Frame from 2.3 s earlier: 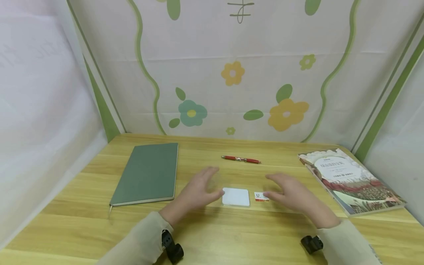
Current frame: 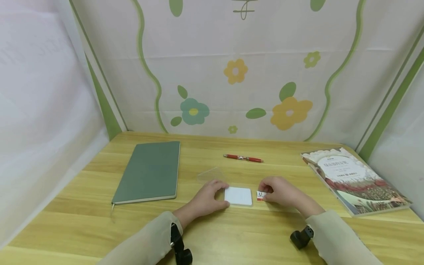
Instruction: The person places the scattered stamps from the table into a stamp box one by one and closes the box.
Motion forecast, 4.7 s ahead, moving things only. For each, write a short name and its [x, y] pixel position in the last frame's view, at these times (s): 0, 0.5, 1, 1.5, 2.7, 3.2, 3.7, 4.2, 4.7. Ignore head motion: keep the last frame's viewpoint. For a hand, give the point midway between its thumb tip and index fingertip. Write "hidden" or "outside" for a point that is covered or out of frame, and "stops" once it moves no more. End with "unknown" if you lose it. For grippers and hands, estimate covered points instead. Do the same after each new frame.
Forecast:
white stamp with red stripe: [263, 196] [263, 195] [263, 196] [262, 195] [249, 191] [238, 192] [233, 194] stops
right hand: [263, 197] [263, 197] [263, 197] [262, 193] [249, 188] [239, 189] [233, 192] stops

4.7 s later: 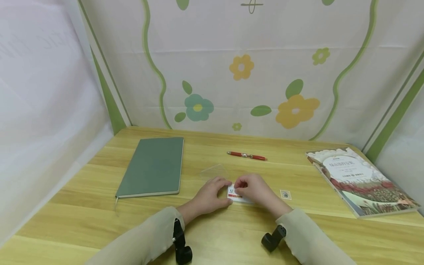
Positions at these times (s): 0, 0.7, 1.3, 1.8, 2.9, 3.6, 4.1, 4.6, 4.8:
right hand: [236, 192] [236, 191] [241, 183] [255, 178] [285, 192] [288, 195] stops

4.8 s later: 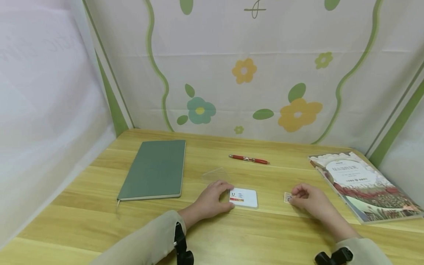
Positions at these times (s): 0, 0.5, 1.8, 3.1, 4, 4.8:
small beige picture stamp: [290, 197] [284, 194] [257, 193] [251, 197] stops
left hand: [235, 198] [235, 198] [235, 198] [235, 198] [235, 198] [222, 180]
right hand: [292, 199] [287, 194] [260, 193] [252, 197] [252, 195] [247, 174]

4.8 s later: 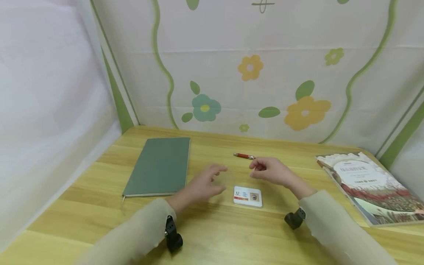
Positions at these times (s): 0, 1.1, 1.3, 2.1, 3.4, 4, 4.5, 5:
clear plastic box lid: [223, 176] [220, 175] [220, 175] [222, 176] [242, 183] [247, 193] stops
left hand: [227, 179] [212, 177] [212, 178] [215, 181] [231, 183] [239, 191] [238, 193] [238, 195]
right hand: [251, 173] [232, 172] [230, 172] [229, 176] [253, 186] [259, 194] [258, 198] [258, 200]

